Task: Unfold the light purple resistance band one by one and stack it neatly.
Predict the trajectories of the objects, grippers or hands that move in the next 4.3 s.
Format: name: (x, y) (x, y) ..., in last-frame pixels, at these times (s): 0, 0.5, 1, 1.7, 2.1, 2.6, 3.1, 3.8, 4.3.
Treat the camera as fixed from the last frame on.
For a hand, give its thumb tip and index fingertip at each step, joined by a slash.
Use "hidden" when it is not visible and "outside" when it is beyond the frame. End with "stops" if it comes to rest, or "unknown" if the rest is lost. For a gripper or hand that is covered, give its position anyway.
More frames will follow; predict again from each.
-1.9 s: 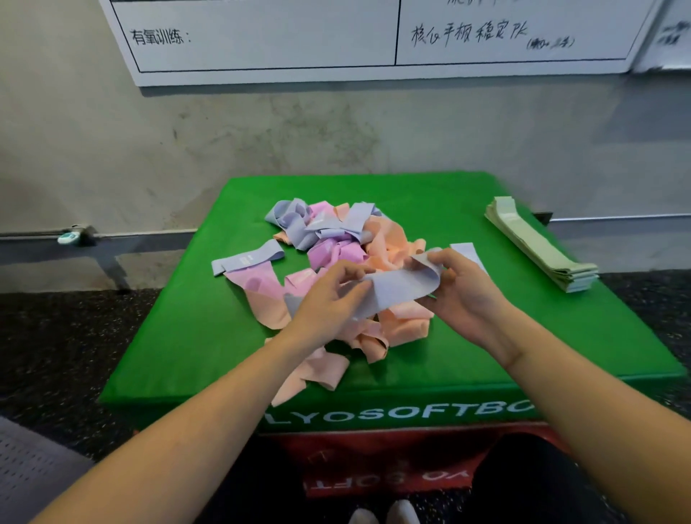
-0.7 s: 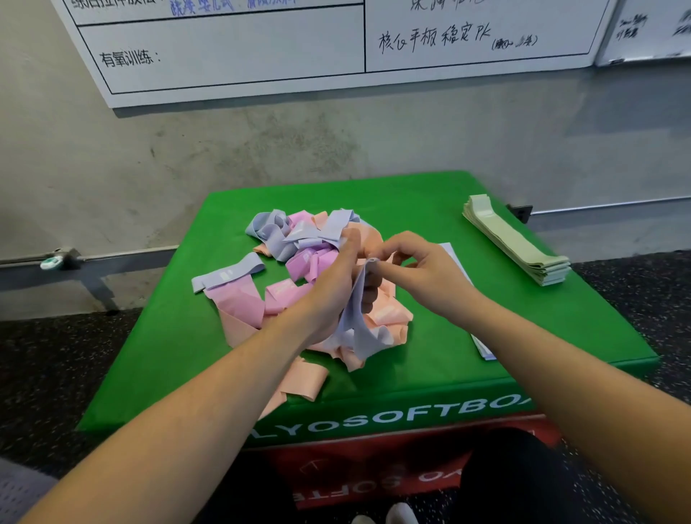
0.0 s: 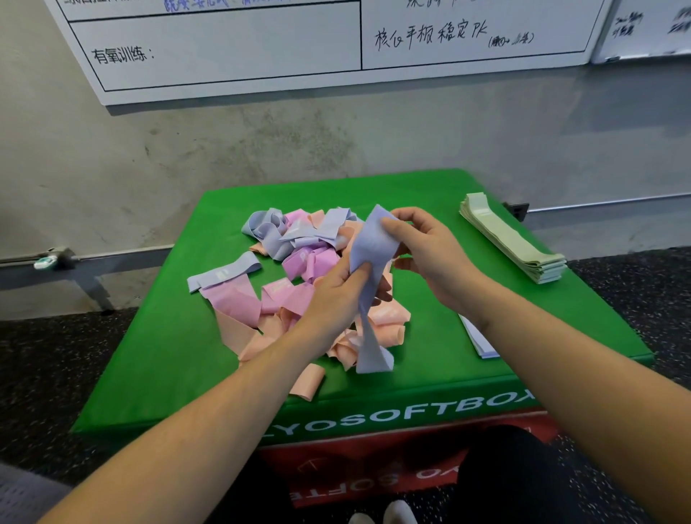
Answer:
light purple resistance band: (367, 286) (360, 295) (349, 289) (360, 288) (402, 284) (444, 276) (464, 269) (465, 294) (462, 300)
left hand: (363, 263)/(377, 258) (352, 250)/(359, 243) (330, 249)/(336, 241) (332, 254)/(341, 246) (377, 227)/(383, 231) (409, 228)/(408, 217) (426, 229)/(424, 217) (433, 242)/(435, 234) (432, 242)/(436, 238)
right hand: (383, 222)/(386, 225) (375, 323)/(374, 319) (377, 349)/(383, 346) (397, 322)/(401, 327) (431, 317)/(435, 332) (480, 319)/(478, 316) (504, 317)/(499, 311) (498, 350)/(504, 348) (496, 351)/(494, 347)

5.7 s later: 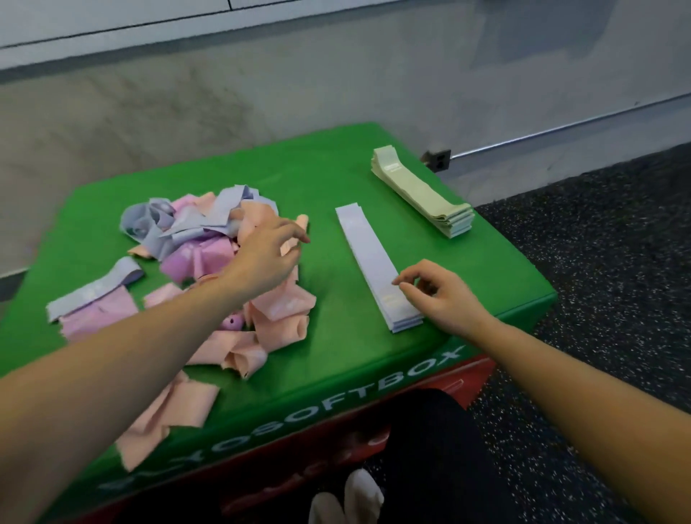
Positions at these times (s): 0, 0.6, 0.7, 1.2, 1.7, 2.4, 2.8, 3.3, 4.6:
light purple resistance band: (200, 221) (200, 221) (200, 221) (176, 224) (194, 229) (168, 265) (215, 274) (253, 263) (270, 273)
left hand: (300, 247)/(310, 241) (118, 347)/(124, 328) (91, 359)/(99, 338) (101, 318)/(118, 312) (122, 316)/(124, 301) (142, 336)/(112, 288) (170, 341)/(132, 272) (233, 312)/(202, 250) (210, 287)/(231, 297)
right hand: (401, 286)/(395, 284) (219, 313)/(203, 316) (186, 309)/(166, 312) (139, 256)/(141, 248) (168, 260)/(170, 258) (113, 314)/(118, 313) (178, 265)/(174, 267) (243, 299)/(248, 266) (227, 248)/(215, 269)

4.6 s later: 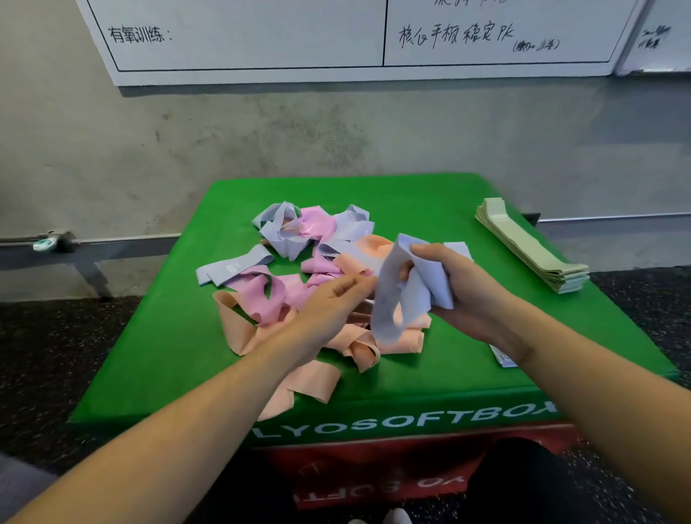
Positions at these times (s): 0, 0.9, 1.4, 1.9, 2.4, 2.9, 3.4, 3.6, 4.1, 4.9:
light purple resistance band: (405, 283) (415, 320) (399, 332) (433, 326) (447, 288) (468, 283) (496, 281) (491, 287) (489, 300) (487, 304)
left hand: (376, 281)/(383, 294) (390, 263)/(405, 265) (393, 237)/(407, 242) (419, 265)/(429, 267) (430, 228)/(431, 226) (433, 225)/(432, 220) (457, 223)/(455, 221) (461, 232)/(458, 228) (453, 252)/(448, 237) (454, 252)/(452, 239)
right hand: (410, 251)/(401, 266) (414, 320)/(413, 316) (414, 288)/(415, 288) (434, 272)/(437, 273) (451, 304)/(450, 303) (500, 327)/(506, 307) (534, 328)/(527, 315) (521, 335)/(525, 330) (524, 358)/(514, 351) (522, 365)/(513, 349)

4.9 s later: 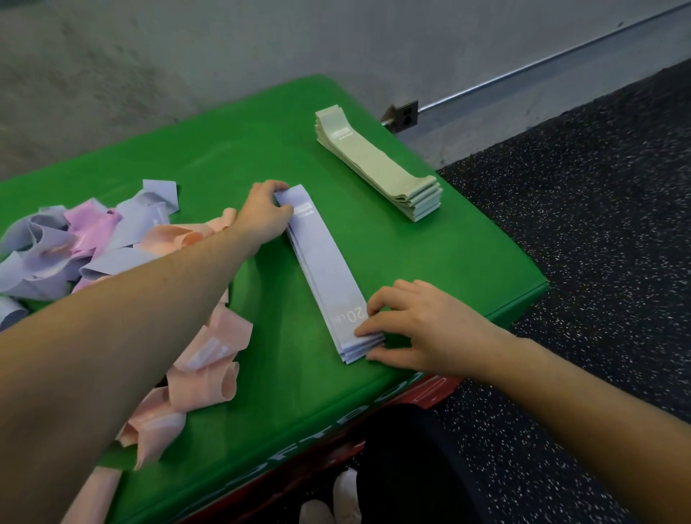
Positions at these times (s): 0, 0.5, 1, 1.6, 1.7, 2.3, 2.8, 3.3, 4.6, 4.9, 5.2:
light purple resistance band: (328, 272) (316, 263) stops
light purple resistance band: hidden hidden (154, 331) (138, 320) (157, 319) (184, 321) (170, 268) (246, 263) (196, 389) (200, 387) (196, 356)
left hand: (285, 206)/(283, 186) (284, 209)/(276, 183) (194, 245)/(204, 235) (28, 418)/(37, 399) (49, 413)/(59, 390) (143, 366)/(126, 311) (171, 334)/(147, 273) (175, 325)/(174, 278) (122, 378)/(128, 354) (88, 337)/(97, 308) (94, 303)/(118, 286)
right hand: (369, 351)/(360, 329) (368, 345)/(356, 319) (301, 358)/(288, 344) (132, 372)/(110, 353) (139, 344)/(108, 316) (161, 332)/(167, 319) (173, 275)/(177, 283) (264, 219)/(256, 219) (118, 352)/(132, 318) (141, 371)/(167, 327) (188, 402)/(186, 408)

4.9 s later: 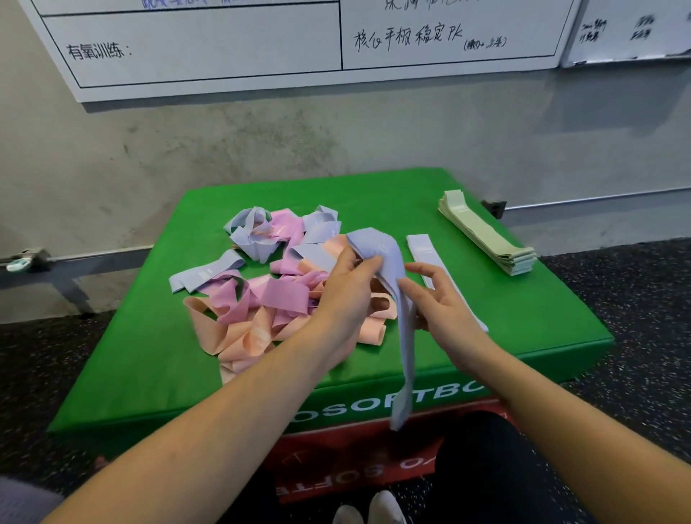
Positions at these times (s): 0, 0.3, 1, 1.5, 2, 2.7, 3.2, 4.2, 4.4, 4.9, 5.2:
light purple resistance band: (402, 308) (398, 294) (409, 277) (433, 268) (446, 271) (443, 286) (439, 291) (428, 266) stops
left hand: (378, 260)/(388, 248) (374, 249)/(379, 245) (367, 238)/(370, 238) (410, 225)/(404, 221) (425, 223)/(417, 222) (416, 233)/(414, 228) (411, 240)/(409, 232) (352, 297)/(358, 294) (303, 309)/(309, 297) (240, 303)/(237, 290) (212, 298)/(215, 299)
right hand: (398, 281)/(399, 271) (402, 309)/(395, 315) (450, 316)/(454, 309) (481, 345)/(463, 317) (483, 325)/(472, 318) (472, 337)/(469, 331) (472, 337)/(472, 333) (458, 328)/(451, 320) (421, 316)/(411, 309) (296, 283)/(284, 284) (238, 267)/(228, 267)

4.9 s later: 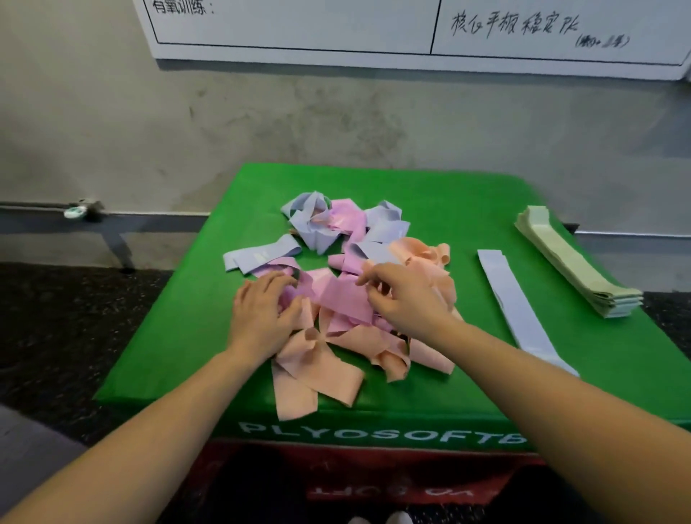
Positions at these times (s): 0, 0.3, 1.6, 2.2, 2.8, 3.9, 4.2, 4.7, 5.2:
light purple resistance band: (261, 255) (261, 255) (311, 281) (432, 285) (454, 301) (491, 298) (511, 300) (512, 310) (502, 320)
left hand: (300, 297)/(297, 282) (271, 287)/(271, 287) (288, 299)/(280, 285) (330, 271)/(327, 280) (459, 294)/(469, 295) (468, 286)/(460, 247) (493, 272)/(486, 237) (500, 265)/(494, 236) (484, 270)/(488, 245)
right hand: (368, 288)/(355, 287) (303, 258)/(291, 255) (324, 256)/(322, 266) (438, 251)/(436, 257) (486, 281)/(485, 270) (570, 345)/(558, 345) (590, 356)/(584, 358) (574, 353)/(571, 344) (569, 391)/(556, 372)

